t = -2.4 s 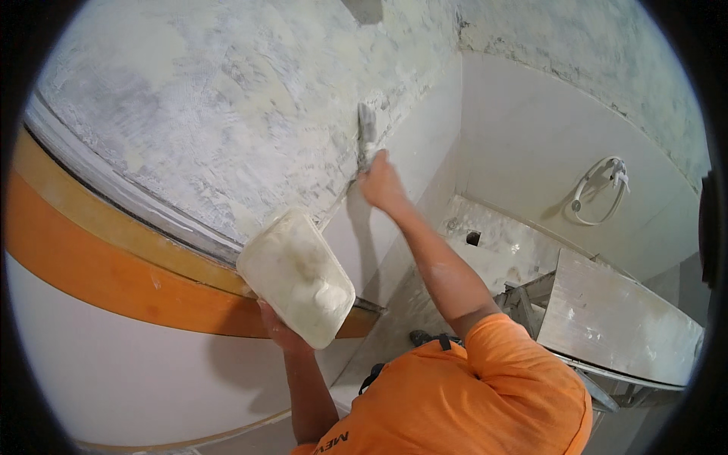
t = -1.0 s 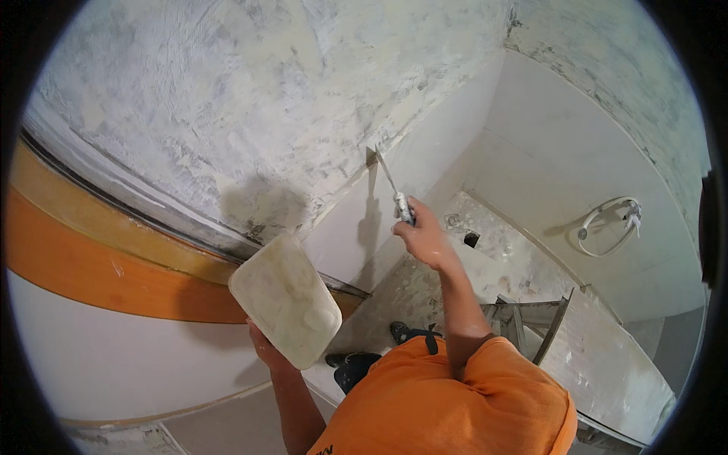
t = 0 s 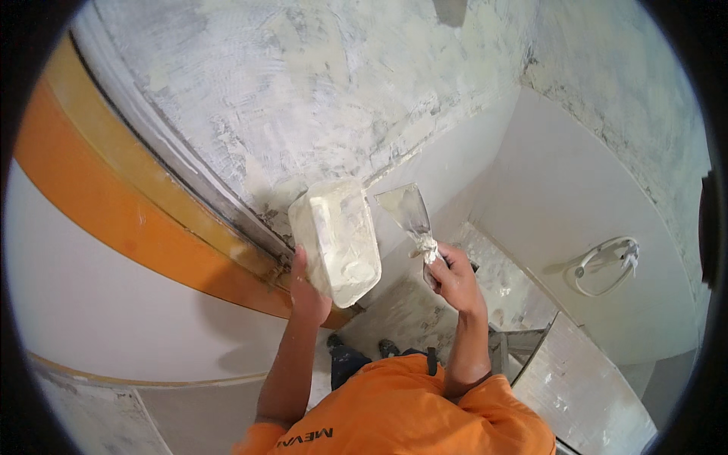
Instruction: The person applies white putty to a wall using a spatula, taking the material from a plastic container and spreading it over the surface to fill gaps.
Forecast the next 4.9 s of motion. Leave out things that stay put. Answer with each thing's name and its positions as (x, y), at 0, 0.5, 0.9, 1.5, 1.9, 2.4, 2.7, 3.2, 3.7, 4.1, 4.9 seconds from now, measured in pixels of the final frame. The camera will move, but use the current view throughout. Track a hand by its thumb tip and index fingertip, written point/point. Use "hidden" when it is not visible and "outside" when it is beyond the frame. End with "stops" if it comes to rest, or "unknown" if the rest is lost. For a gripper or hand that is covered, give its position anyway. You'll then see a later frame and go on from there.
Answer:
white plastic putty container: (337, 241) (335, 208) (319, 208) (313, 211) (307, 218) (318, 225) (320, 235) (305, 231) (242, 265) (228, 273) (234, 286)
metal putty spatula: (419, 230) (411, 245) (403, 255) (390, 268) (386, 271) (413, 269) (433, 267) (441, 215) (345, 171) (329, 171) (380, 227)
left hand: (298, 247)/(319, 233) (290, 217)/(314, 191) (275, 214)/(288, 187) (272, 216)/(286, 191) (265, 227)/(276, 202) (274, 248)/(297, 222) (285, 271)/(307, 240) (278, 264)/(307, 235) (226, 292)/(270, 264) (234, 314)/(239, 277) (202, 313)/(228, 285)
right hand: (427, 255)/(416, 258) (437, 274)/(429, 280) (432, 277)/(424, 281) (416, 277)/(409, 286) (412, 280)/(410, 292) (440, 283)/(430, 286) (463, 282)/(449, 283) (460, 236)/(431, 232) (363, 195)/(356, 191) (338, 192)/(339, 202) (384, 236)/(384, 253)

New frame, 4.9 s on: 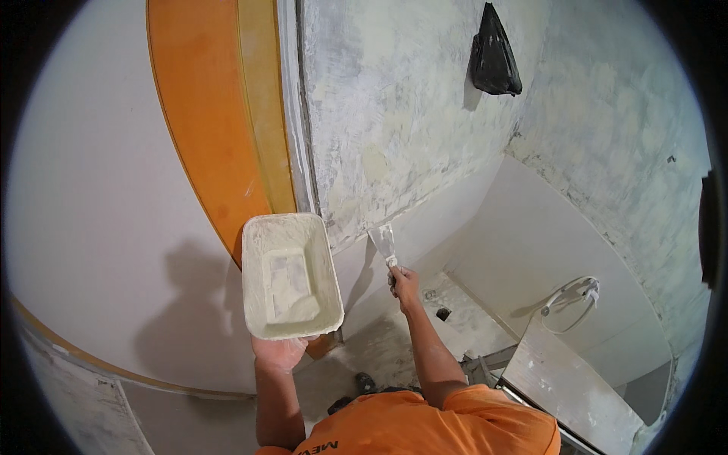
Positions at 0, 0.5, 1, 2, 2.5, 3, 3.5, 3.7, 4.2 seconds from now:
white plastic putty container: (291, 275) (293, 284) (308, 283) (297, 284) (296, 283) (323, 267) (320, 261) (342, 260) (372, 271)
metal putty spatula: (389, 255) (370, 229) (392, 158) (376, 256) (436, 140) (409, 224) (407, 194) (405, 251) (428, 262)
left hand: (253, 297)/(283, 275) (255, 299)/(278, 280) (275, 292)/(295, 276) (266, 304)/(280, 286) (260, 299)/(274, 281) (276, 278)/(299, 261) (294, 275)/(300, 262) (303, 273)/(321, 256) (341, 281)/(358, 268)
right hand: (391, 263)/(390, 276) (371, 240)/(371, 254) (395, 173)/(392, 194) (379, 264)/(381, 281) (435, 149)/(428, 169) (413, 234)/(413, 252) (410, 206)/(412, 227) (415, 261)/(431, 274) (436, 275)/(439, 296)

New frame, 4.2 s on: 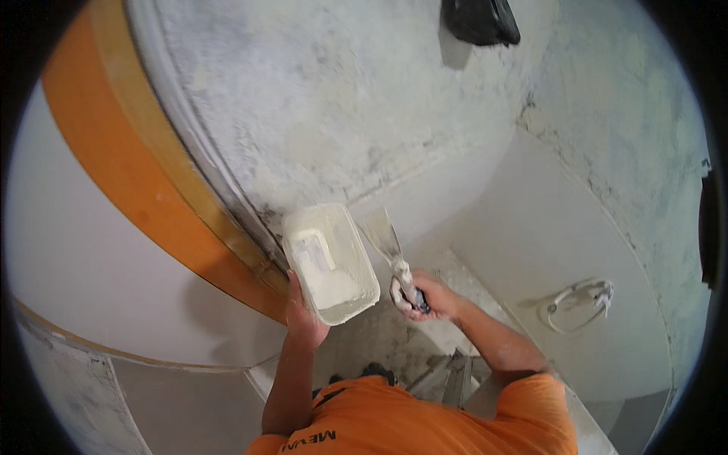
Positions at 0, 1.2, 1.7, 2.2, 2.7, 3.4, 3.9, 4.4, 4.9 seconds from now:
white plastic putty container: (330, 263) (258, 259) (280, 257) (318, 265) (295, 268) (298, 267) (308, 258) (313, 255) (316, 248)
metal putty spatula: (395, 258) (361, 306) (382, 266) (380, 292) (395, 297) (378, 272) (376, 278) (376, 303) (398, 253)
left hand: (289, 273)/(317, 257) (234, 299)/(250, 264) (249, 295)/(270, 260) (282, 291)/(314, 259) (284, 286)/(302, 263) (273, 289)/(286, 267) (289, 273)/(287, 255) (293, 267)/(290, 249) (277, 260)/(298, 241)
right hand: (402, 275)/(405, 299) (381, 315)/(390, 310) (393, 290)/(392, 291) (391, 295)/(383, 318) (406, 300)/(414, 310) (401, 288)/(397, 278) (399, 293)/(392, 278) (393, 300)/(385, 315) (414, 259)/(387, 273)

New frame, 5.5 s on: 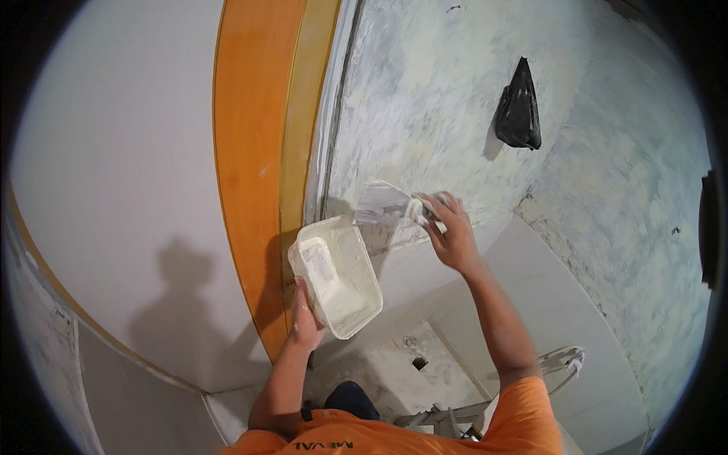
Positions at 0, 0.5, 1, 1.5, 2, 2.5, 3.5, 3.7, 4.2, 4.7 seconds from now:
white plastic putty container: (337, 275) (300, 280) (296, 279) (308, 272) (318, 279) (311, 274) (334, 277) (341, 277) (339, 274) (325, 268)
metal putty spatula: (404, 208) (398, 139) (421, 131) (383, 211) (372, 239) (373, 329) (391, 322) (389, 332) (434, 201) (397, 125)
left hand: (294, 278)/(319, 265) (257, 288)/(282, 271) (253, 288)/(279, 268) (268, 278)/(291, 261) (275, 282)/(300, 266) (268, 285)/(296, 265) (310, 278)/(307, 267) (310, 279)/(318, 268) (299, 276)/(322, 266) (284, 272)/(307, 259)
right hand: (426, 220)/(425, 195) (393, 172)/(411, 145) (406, 161)/(427, 139) (376, 247)/(389, 216) (389, 261)/(380, 267) (399, 346)/(394, 329) (414, 348)/(413, 337) (413, 345)/(410, 352) (444, 233)/(429, 225) (401, 162)/(415, 140)

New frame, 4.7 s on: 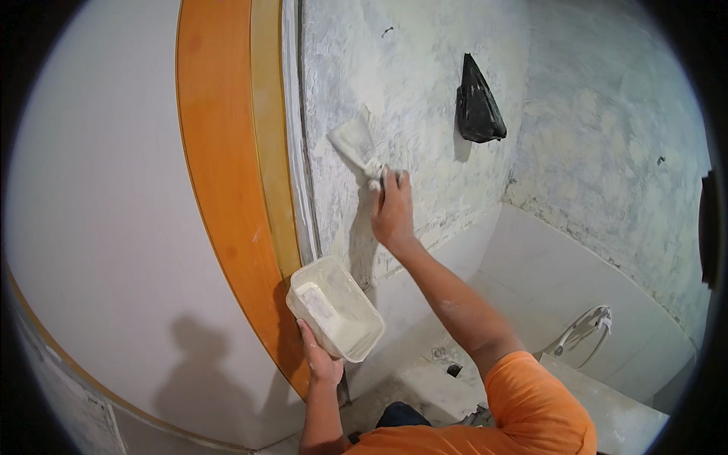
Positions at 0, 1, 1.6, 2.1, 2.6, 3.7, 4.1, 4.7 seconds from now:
white plastic putty container: (334, 309) (320, 317) (313, 313) (299, 298) (294, 285) (289, 287) (300, 294) (290, 290)
metal putty spatula: (365, 158) (393, 212) (374, 237) (349, 230) (407, 139) (377, 259) (405, 131) (391, 163)
left hand: (297, 322)/(316, 305) (282, 331)/(301, 310) (284, 326)/(287, 306) (294, 315)/(275, 294) (259, 303)/(266, 282) (256, 299)/(268, 280) (259, 299)/(275, 281) (260, 302)/(266, 280)
right hand: (377, 192)/(386, 167) (401, 251)/(400, 211) (384, 276)/(383, 238) (352, 271)/(352, 229) (393, 184)/(406, 151) (382, 290)/(388, 254) (407, 173)/(412, 143) (402, 216)/(400, 177)

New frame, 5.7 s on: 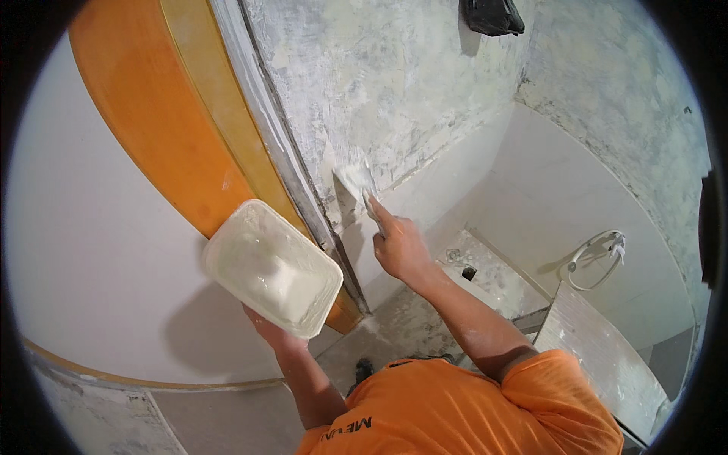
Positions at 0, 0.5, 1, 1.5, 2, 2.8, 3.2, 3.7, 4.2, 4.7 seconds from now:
white plastic putty container: (273, 268) (281, 267) (364, 246) (403, 185) (383, 189) (415, 161) (426, 161) (409, 171) (388, 181) (343, 208)
metal putty spatula: (365, 195) (368, 180) (443, 222) (465, 258) (506, 251) (506, 70) (473, 121) (464, 124) (462, 85) (458, 48)
left hand: (253, 291)/(251, 273) (261, 284)/(259, 264) (314, 257)/(343, 235) (350, 204)/(375, 180) (327, 200)/(362, 176) (375, 153)/(391, 150) (398, 152)/(402, 154) (376, 163)/(382, 159) (359, 179)/(358, 170) (303, 220)/(306, 199)
right hand: (384, 234)/(372, 194) (385, 224)/(379, 188) (446, 256)/(445, 236) (481, 290)/(482, 287) (506, 287)/(509, 281) (510, 89)/(511, 84) (491, 138)/(487, 124) (479, 151)/(474, 134) (481, 125)/(472, 101) (477, 95)/(475, 68)

